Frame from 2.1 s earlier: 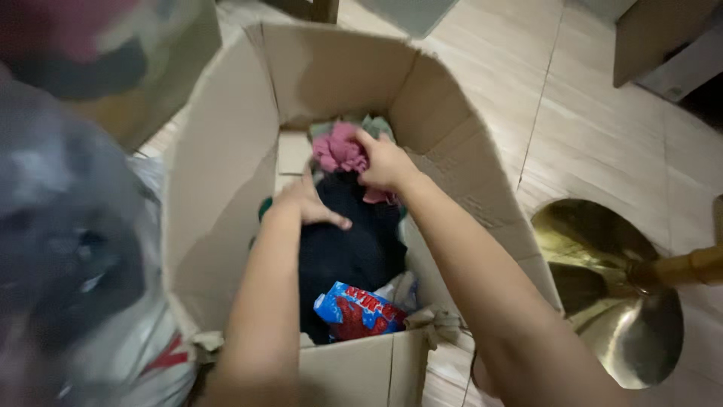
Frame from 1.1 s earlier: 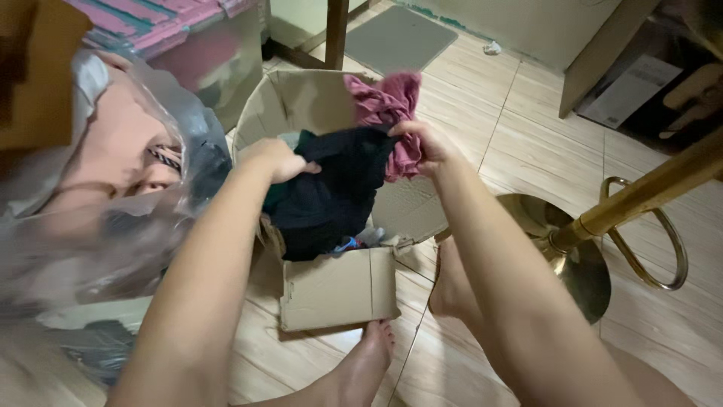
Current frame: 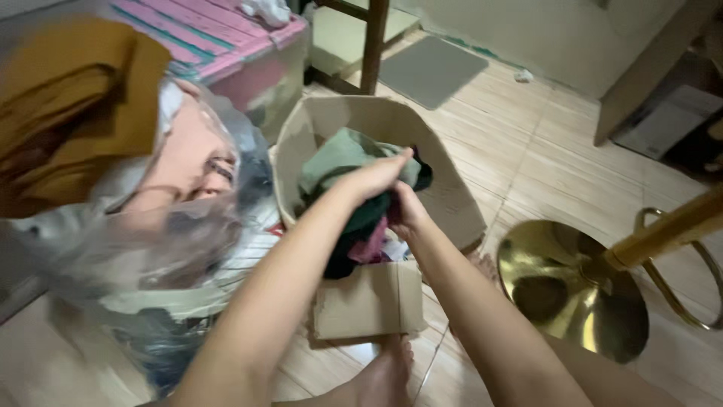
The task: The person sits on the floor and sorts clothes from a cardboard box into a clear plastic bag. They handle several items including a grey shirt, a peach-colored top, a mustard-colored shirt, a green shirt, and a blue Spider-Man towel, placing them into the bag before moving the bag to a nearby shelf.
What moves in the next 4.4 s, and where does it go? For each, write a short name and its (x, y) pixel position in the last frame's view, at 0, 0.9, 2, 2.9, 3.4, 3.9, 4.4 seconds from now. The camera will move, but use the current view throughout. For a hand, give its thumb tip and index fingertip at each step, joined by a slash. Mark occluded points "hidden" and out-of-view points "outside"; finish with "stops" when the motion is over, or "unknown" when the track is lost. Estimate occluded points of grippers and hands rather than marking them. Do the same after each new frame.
bundle of green, black and pink clothes: (354, 194) outside (141, 18) (133, 22) (120, 30) (132, 41) outside
left hand: (406, 148)/(402, 158) (131, 62)/(117, 46) outside/(89, 32) (105, 3)/outside (158, 11)/outside outside (334, 187)/(326, 170)
right hand: (386, 178)/(372, 181) outside outside outside/(167, 9) (225, 15)/(260, 45) (245, 47)/(267, 63) (348, 171)/(361, 174)

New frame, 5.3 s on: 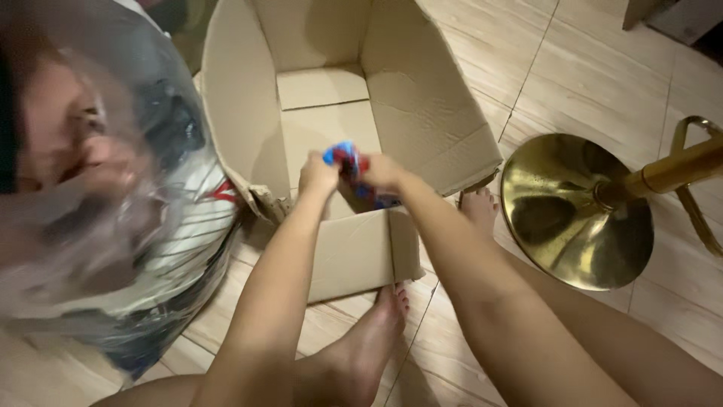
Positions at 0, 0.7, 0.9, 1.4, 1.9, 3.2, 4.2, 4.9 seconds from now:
blue Spider-Man towel: (352, 170) hidden hidden hidden hidden hidden outside outside
open cardboard box: (339, 130) (339, 130) (339, 130) (339, 130) (339, 130) (293, 141) (356, 105) outside
left hand: (338, 162)/(319, 156) outside outside unknown
right hand: (353, 179)/(351, 167) outside outside outside unknown

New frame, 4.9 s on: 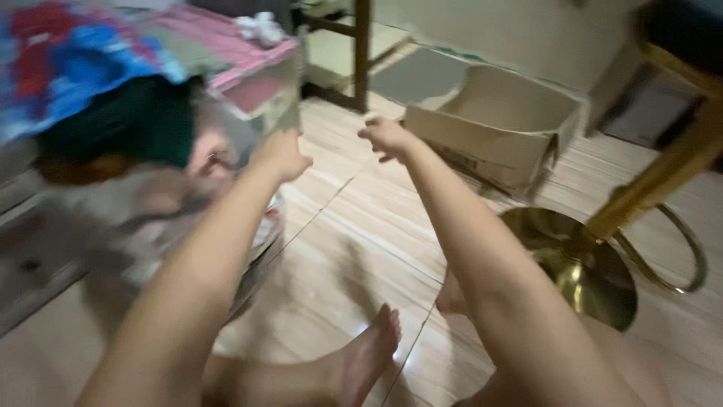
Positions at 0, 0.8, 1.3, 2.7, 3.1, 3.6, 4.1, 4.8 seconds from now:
bundle of green, black and pink clothes: (130, 113) (130, 113) (130, 113) (130, 113) (130, 113) (113, 25) (128, 33) (123, 26)
blue Spider-Man towel: (68, 62) (68, 62) (68, 62) (68, 62) (68, 62) (151, 42) (156, 50) (146, 33)
clear plastic bag of clothes: (147, 215) (147, 215) (147, 215) (147, 215) (147, 215) (61, 160) (65, 164) (68, 161)
right hand: (358, 131)/(366, 122) (210, 20)/(224, 4) outside outside outside outside outside outside

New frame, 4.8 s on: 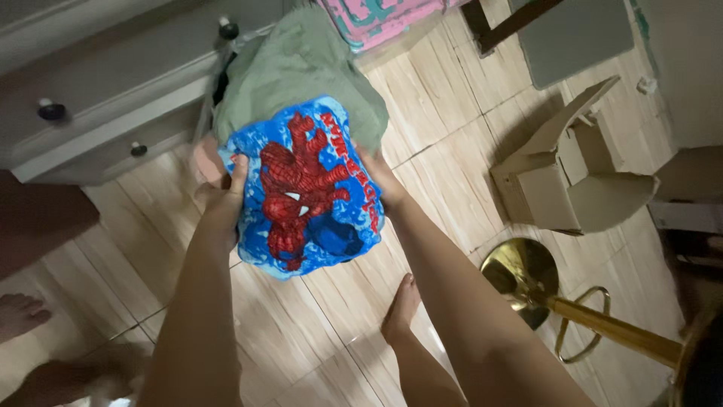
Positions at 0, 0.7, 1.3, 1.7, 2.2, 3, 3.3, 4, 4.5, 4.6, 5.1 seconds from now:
bundle of green, black and pink clothes: (299, 77) (328, 117) (426, 175) outside hidden hidden hidden hidden hidden hidden hidden
blue Spider-Man towel: (303, 190) (323, 236) (353, 261) (469, 226) hidden hidden outside outside outside outside outside
clear plastic bag of clothes: (212, 158) (234, 183) (283, 191) (350, 297) (704, 156) outside outside outside outside outside outside
left hand: (240, 160)/(232, 176) (266, 209)/(262, 184) (329, 219)/(331, 201) (404, 162)/(401, 153) unknown
right hand: (353, 144)/(347, 140) (375, 192)/(374, 191) (422, 263)/(419, 255) (597, 224)/(582, 207) outside unknown

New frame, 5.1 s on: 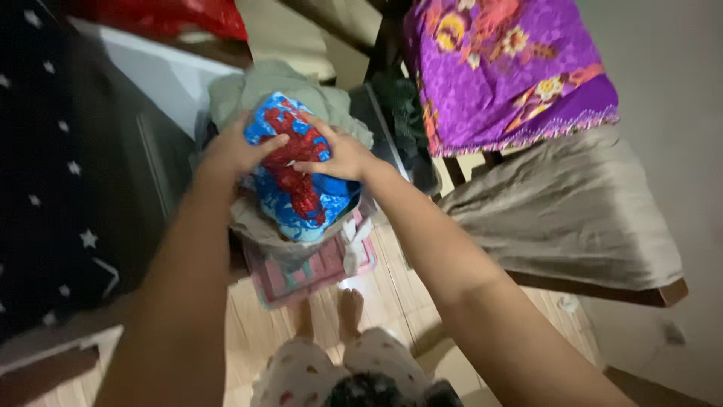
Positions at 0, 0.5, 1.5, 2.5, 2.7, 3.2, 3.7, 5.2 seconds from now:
blue Spider-Man towel: (296, 164) (290, 167) (289, 154) (288, 152) (288, 156) (288, 151) (287, 156) (286, 177)
clear plastic bag of clothes: (277, 232) (262, 224) (308, 229) (246, 261) stops
left hand: (286, 143)/(246, 108) (284, 153)/(238, 114) (298, 153)/(259, 124) (274, 99)/(262, 110) (273, 85)/(251, 97) (297, 86)/(287, 60) (287, 91)/(272, 93) (238, 69)/(231, 70)
right hand: (302, 172)/(303, 114) (299, 178)/(304, 121) (298, 140)/(300, 92) (251, 114)/(284, 45) (257, 115)/(288, 59) (255, 106)/(294, 55) (257, 117)/(292, 58) (255, 129)/(284, 79)

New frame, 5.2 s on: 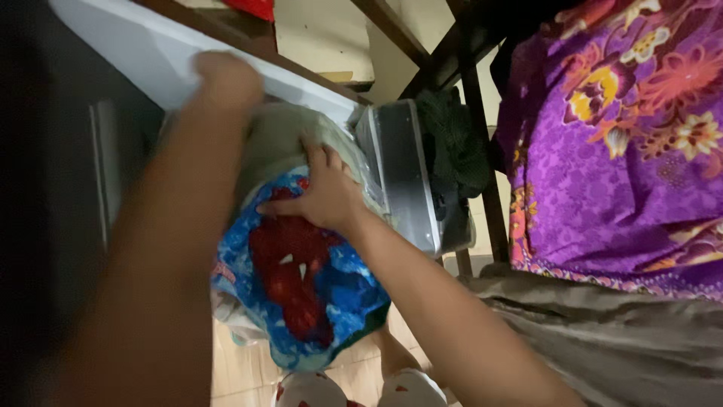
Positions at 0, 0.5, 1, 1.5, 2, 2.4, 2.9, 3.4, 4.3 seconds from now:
bundle of green, black and pink clothes: (294, 145) (297, 159) (297, 164) (285, 169) (275, 157) (272, 152) (285, 160) (285, 155) (264, 173)
blue Spider-Man towel: (299, 269) (307, 260) (291, 270) (287, 279) (288, 274) (282, 263) (287, 266) (285, 260) (293, 267)
left hand: (243, 89)/(234, 86) (313, 100)/(311, 100) (244, 153)/(246, 142) (241, 181)/(198, 155) (217, 177)/(196, 170) (216, 168)/(197, 149) (219, 130)/(215, 100) (224, 152)/(222, 149) (281, 259)/(217, 228)
right hand: (264, 214)/(308, 131) (271, 210)/(311, 139) (258, 220)/(312, 148) (256, 230)/(302, 151) (255, 224)/(297, 145) (245, 217)/(283, 127) (252, 214)/(270, 172) (250, 208)/(269, 157) (252, 210)/(279, 149)

